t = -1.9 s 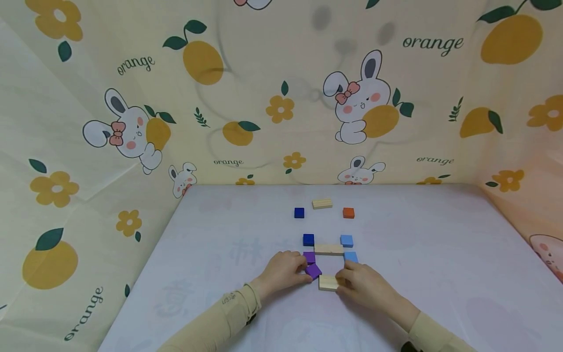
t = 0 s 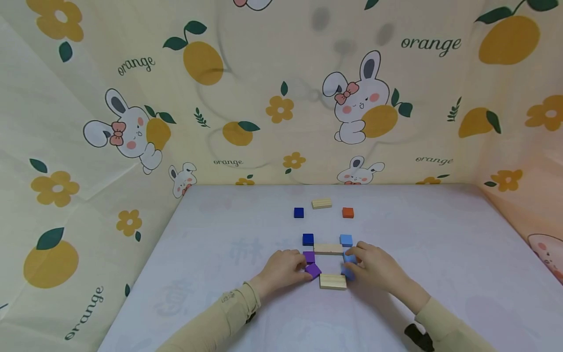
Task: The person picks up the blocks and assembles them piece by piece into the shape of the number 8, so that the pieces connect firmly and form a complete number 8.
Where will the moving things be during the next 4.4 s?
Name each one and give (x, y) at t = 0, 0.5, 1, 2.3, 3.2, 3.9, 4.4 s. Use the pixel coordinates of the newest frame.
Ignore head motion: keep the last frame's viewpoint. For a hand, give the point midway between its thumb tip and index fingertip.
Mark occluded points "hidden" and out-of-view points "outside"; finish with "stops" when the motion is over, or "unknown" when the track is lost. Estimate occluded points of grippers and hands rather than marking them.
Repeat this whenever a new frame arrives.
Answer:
orange square block: (347, 212) (347, 212) (347, 212) (346, 213) (343, 224) (341, 227) (340, 228)
left hand: (312, 273) (310, 258) stops
right hand: (351, 262) (355, 241) (358, 227) (355, 212) (352, 222) (350, 225) (349, 226)

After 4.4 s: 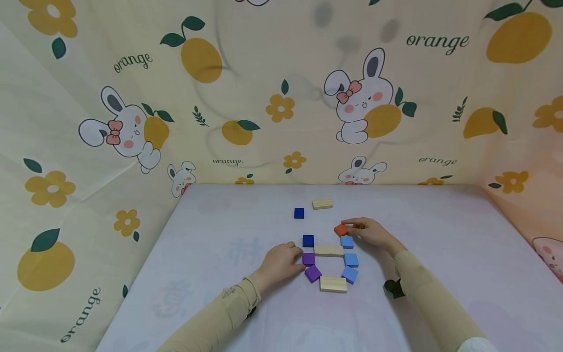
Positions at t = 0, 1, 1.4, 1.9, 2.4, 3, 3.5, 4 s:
dark blue square block: (299, 213) (299, 213) (299, 213) (299, 212) (299, 212) (301, 214) (304, 221) (308, 226)
left hand: (308, 261) (303, 235) (301, 219) (303, 214) (301, 212) (304, 213) (307, 219) (311, 224)

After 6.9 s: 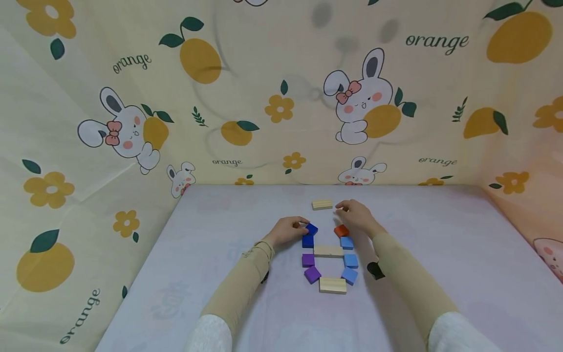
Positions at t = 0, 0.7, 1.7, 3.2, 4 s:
natural wooden rectangular block: (322, 204) (322, 204) (324, 212) (324, 223) (325, 223)
right hand: (342, 210) (333, 208) (336, 218) (338, 227) (340, 226)

